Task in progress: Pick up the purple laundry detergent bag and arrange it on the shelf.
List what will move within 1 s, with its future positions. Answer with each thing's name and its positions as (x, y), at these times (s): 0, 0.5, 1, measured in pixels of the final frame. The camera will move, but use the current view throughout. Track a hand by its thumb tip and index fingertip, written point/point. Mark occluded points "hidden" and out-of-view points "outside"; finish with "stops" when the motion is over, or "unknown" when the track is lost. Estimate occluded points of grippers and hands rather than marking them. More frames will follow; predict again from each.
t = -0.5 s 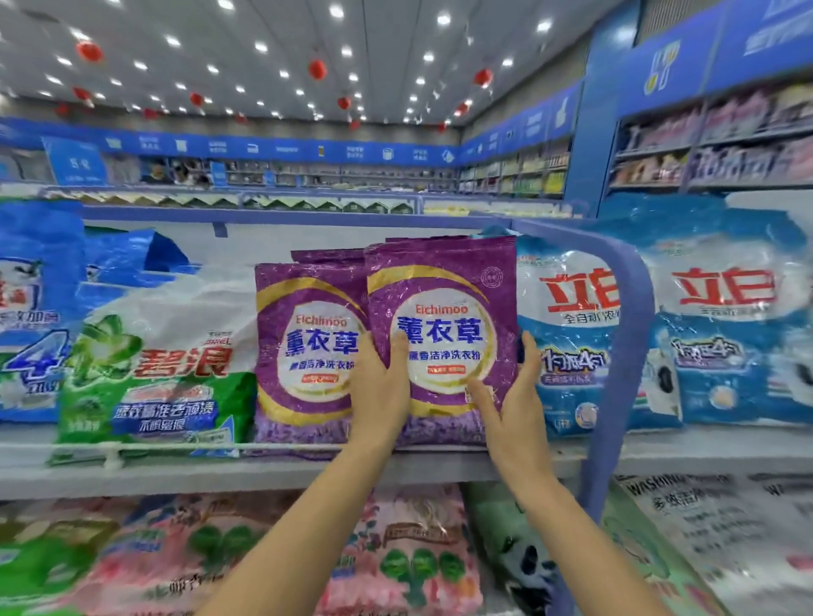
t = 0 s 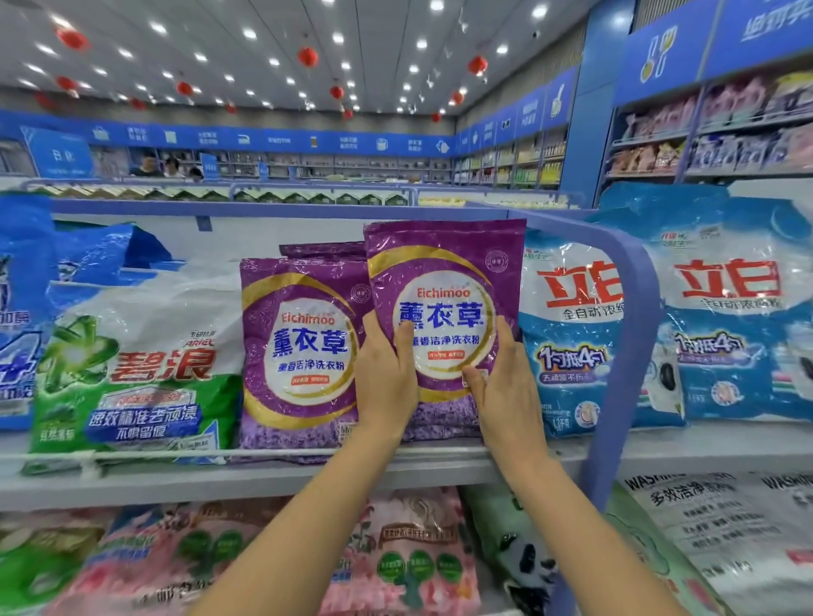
purple laundry detergent bag: (443, 324) (448, 353) (440, 349)
left hand: (405, 316)/(394, 316) (446, 388)/(427, 332) (444, 388)/(421, 336)
right hand: (461, 364)/(497, 316) (451, 386)/(462, 341) (449, 384)/(461, 339)

